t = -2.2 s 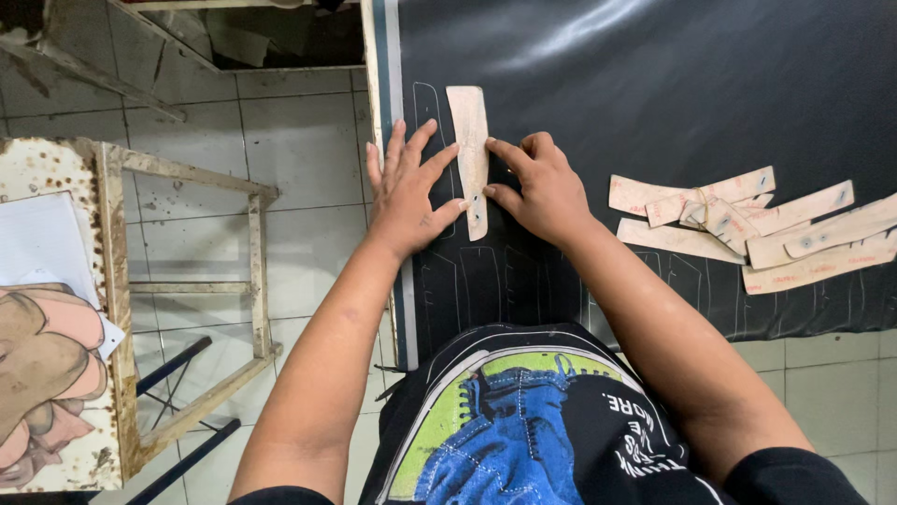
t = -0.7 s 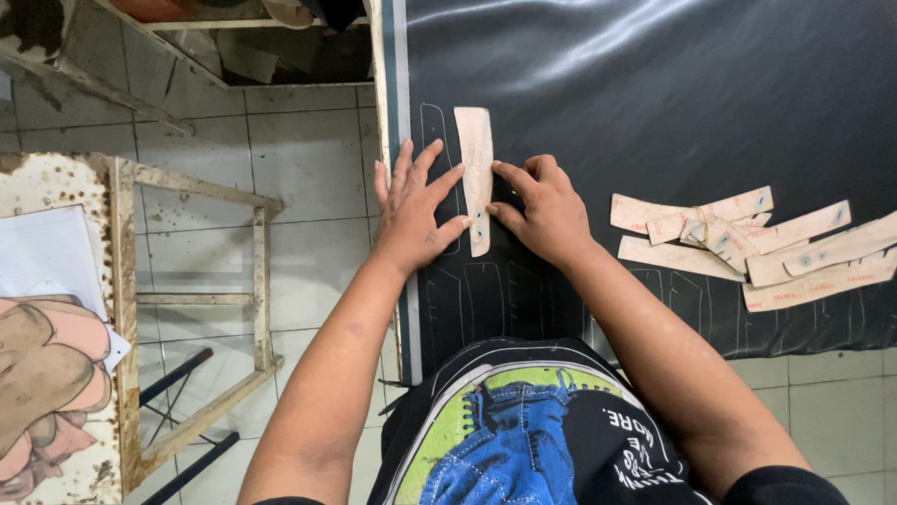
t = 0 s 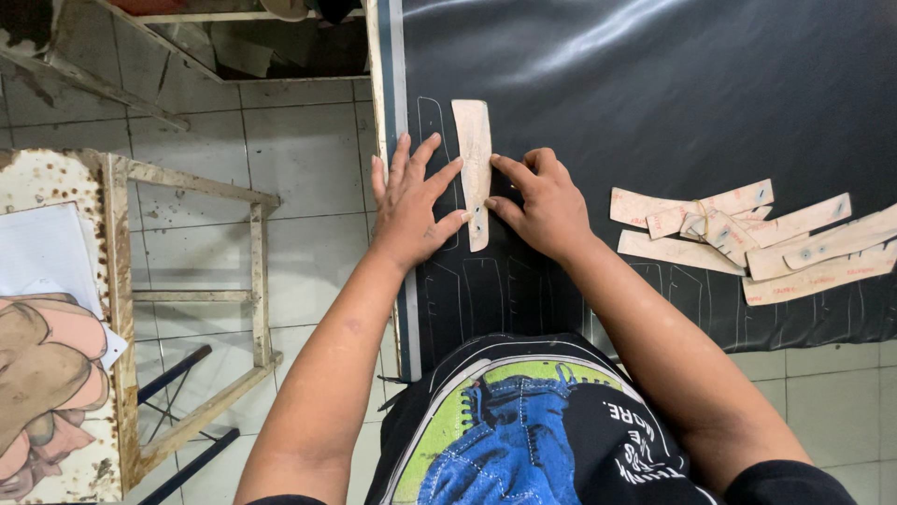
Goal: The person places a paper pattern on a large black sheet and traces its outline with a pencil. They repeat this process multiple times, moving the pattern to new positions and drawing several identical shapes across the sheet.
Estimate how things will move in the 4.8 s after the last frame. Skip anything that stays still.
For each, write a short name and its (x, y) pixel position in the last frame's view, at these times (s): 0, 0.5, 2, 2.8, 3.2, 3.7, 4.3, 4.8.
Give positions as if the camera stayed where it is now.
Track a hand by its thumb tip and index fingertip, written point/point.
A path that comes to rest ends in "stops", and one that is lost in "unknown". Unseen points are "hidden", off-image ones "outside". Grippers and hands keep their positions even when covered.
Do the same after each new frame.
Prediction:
tapered beige paper pattern with two holes: (475, 174) (475, 173) (476, 174) (476, 174) (475, 173) (477, 169) (481, 137) (476, 162)
thin yellow pencil: hidden hidden hidden hidden hidden (514, 174) (465, 186) (462, 138)
left hand: (467, 218)/(463, 163) (468, 218)/(463, 163) (469, 218)/(464, 163) (470, 218)/(463, 164) (470, 218)/(465, 163) (479, 216)/(483, 198) (504, 241)/(498, 234) (506, 206)/(476, 172)
right hand: (490, 204)/(494, 160) (490, 204)/(494, 160) (491, 204)/(495, 160) (490, 204)/(494, 160) (489, 204)/(494, 159) (502, 172)/(500, 152) (463, 179)/(468, 174) (460, 122)/(462, 124)

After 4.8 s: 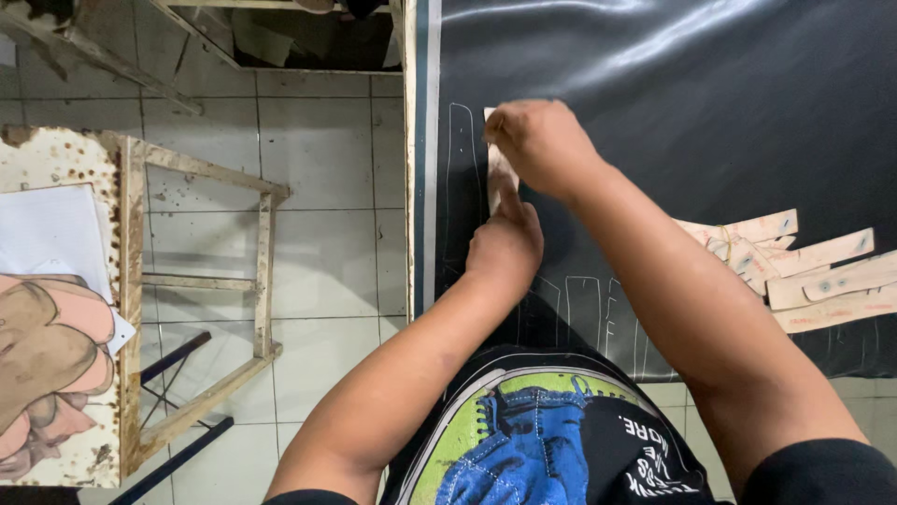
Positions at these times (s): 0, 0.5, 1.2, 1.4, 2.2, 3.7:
thin yellow pencil: (491, 148) (490, 99) (514, 194) (521, 221) (508, 264) (517, 225)
left hand: (527, 217)/(499, 181) (499, 219)/(508, 201) (494, 225)/(504, 173) (499, 227)/(502, 172) (500, 232)/(503, 180) (497, 203)/(500, 180)
right hand: (490, 131)/(491, 133) (490, 96)/(494, 93) (530, 176)/(530, 171) (529, 229)/(527, 224) (514, 273)/(513, 264) (520, 235)/(520, 228)

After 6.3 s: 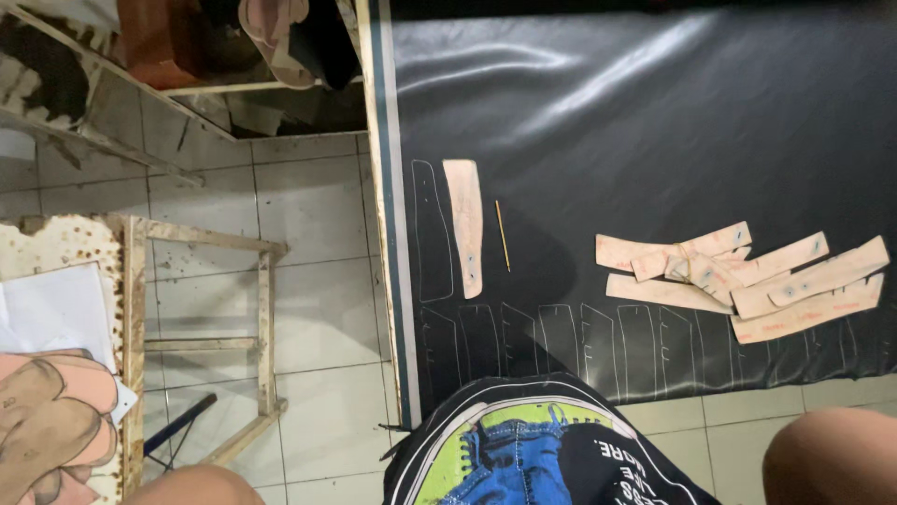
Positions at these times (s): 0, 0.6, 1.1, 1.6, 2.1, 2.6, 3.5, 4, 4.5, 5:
tapered beige paper pattern with two holes: (467, 227) (467, 227) (467, 227) (467, 227) (461, 212) (463, 203) (505, 222) stops
thin yellow pencil: (503, 236) (503, 236) (503, 236) (503, 236) (508, 200) (531, 195) (532, 243) (537, 247) stops

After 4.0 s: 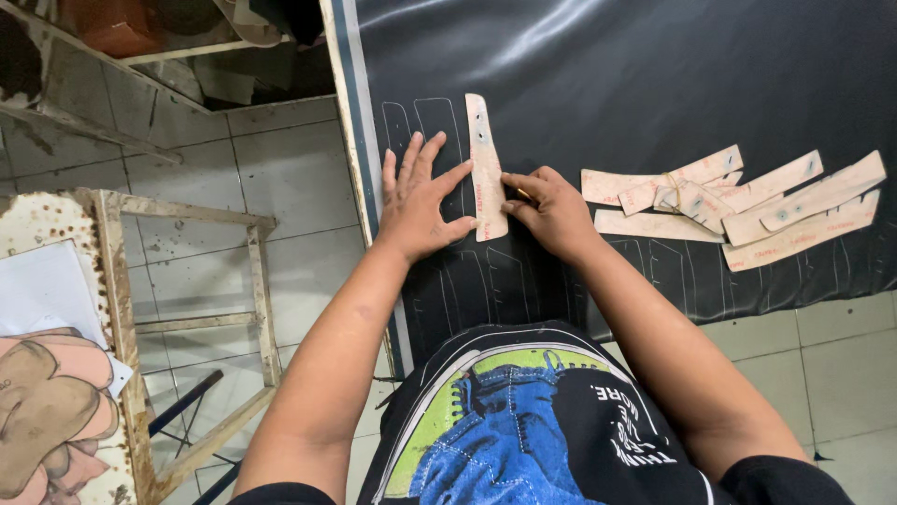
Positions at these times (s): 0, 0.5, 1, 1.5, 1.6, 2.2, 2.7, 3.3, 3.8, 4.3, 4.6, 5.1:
thin yellow pencil: (523, 192) (521, 195) (522, 196) (523, 198) (522, 198) hidden hidden hidden (480, 168) (477, 118) (475, 88) (493, 98)
left hand: (473, 227)/(471, 164) (472, 228)/(471, 167) (473, 228)/(471, 176) (474, 229)/(471, 178) (474, 228)/(471, 178) (477, 227)/(471, 175) (476, 226)/(471, 176) (474, 226)/(474, 183) (523, 231)/(510, 197) (513, 198)/(494, 187) (507, 199)/(501, 195) (487, 207)/(487, 177)
right hand: (506, 207)/(506, 176) (505, 209)/(504, 178) (505, 209)/(503, 178) (505, 210)/(504, 178) (505, 209)/(503, 178) (505, 208)/(503, 178) (504, 209)/(503, 179) (506, 209)/(504, 179) (472, 164)/(475, 157) (468, 135)/(471, 132) (466, 85)/(469, 84) (488, 97)/(489, 94)

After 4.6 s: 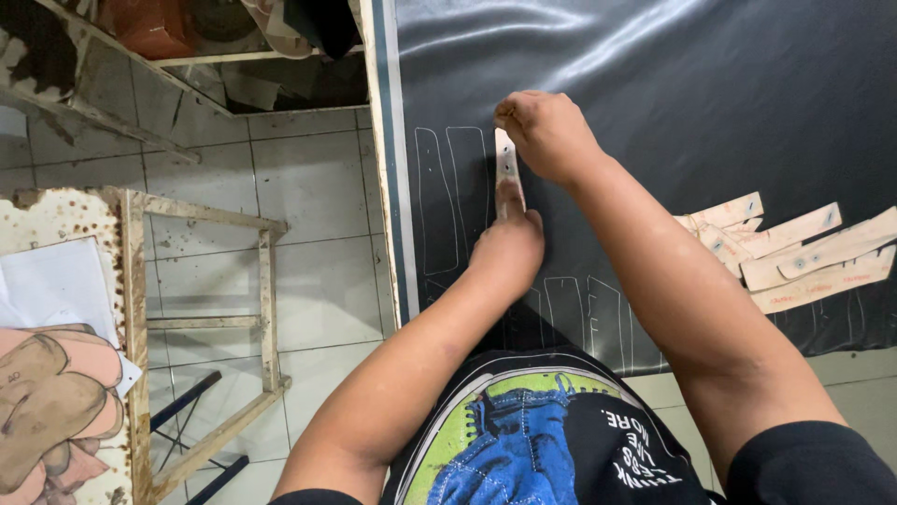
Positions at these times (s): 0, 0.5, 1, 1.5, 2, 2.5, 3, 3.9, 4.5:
tapered beige paper pattern with two holes: (509, 188) (514, 193) (515, 198) (516, 198) (515, 197) (510, 196) (513, 199) (513, 197) (476, 180)
thin yellow pencil: (505, 118) (521, 129) (540, 248) (538, 268) (510, 276) (507, 199) (521, 146) (568, 174) hidden
tied bundle of beige paper patterns: (727, 250) (727, 250) (727, 250) (727, 250) (727, 250) (727, 250) (727, 250) (727, 250) (773, 250)
left hand: (529, 228)/(522, 223) (508, 234)/(510, 204) (510, 250)/(512, 207) (511, 247)/(512, 190) (506, 224)/(510, 197) (497, 202)/(507, 197) (504, 225)/(506, 200) (517, 235)/(506, 192) (479, 213)/(458, 190)
right hand: (498, 116)/(501, 115) (519, 129)/(520, 126) (544, 253)/(540, 246) (539, 273)/(538, 266) (511, 283)/(511, 272) (516, 202)/(515, 195) (524, 146)/(525, 139) (570, 194)/(569, 175) (635, 208)/(645, 191)

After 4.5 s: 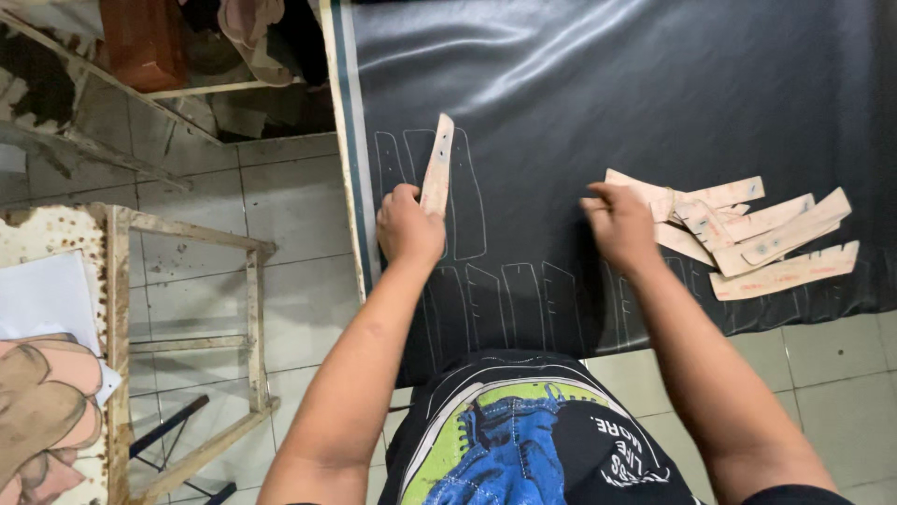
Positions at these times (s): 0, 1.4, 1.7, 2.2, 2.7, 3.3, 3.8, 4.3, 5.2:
tapered beige paper pattern with two holes: (436, 180) (497, 189) stops
thin yellow pencil: hidden (529, 212) (530, 213) (530, 215) (531, 215) (532, 215) (532, 215) (516, 200) (485, 173)
left hand: (440, 210)/(420, 190) (492, 232)/(483, 176) (495, 235)/(485, 179) (495, 238)/(485, 183) (496, 238)/(484, 182) (494, 238)/(484, 183) (496, 238)/(484, 184) (495, 236)/(494, 199) (516, 233)/(507, 206)
right hand: (586, 200)/(594, 184) (515, 227)/(512, 194) (514, 231)/(512, 197) (515, 233)/(513, 200) (514, 234)/(513, 193) (515, 233)/(513, 194) (515, 233)/(513, 194) (517, 222)/(514, 194) (482, 170)/(488, 168)

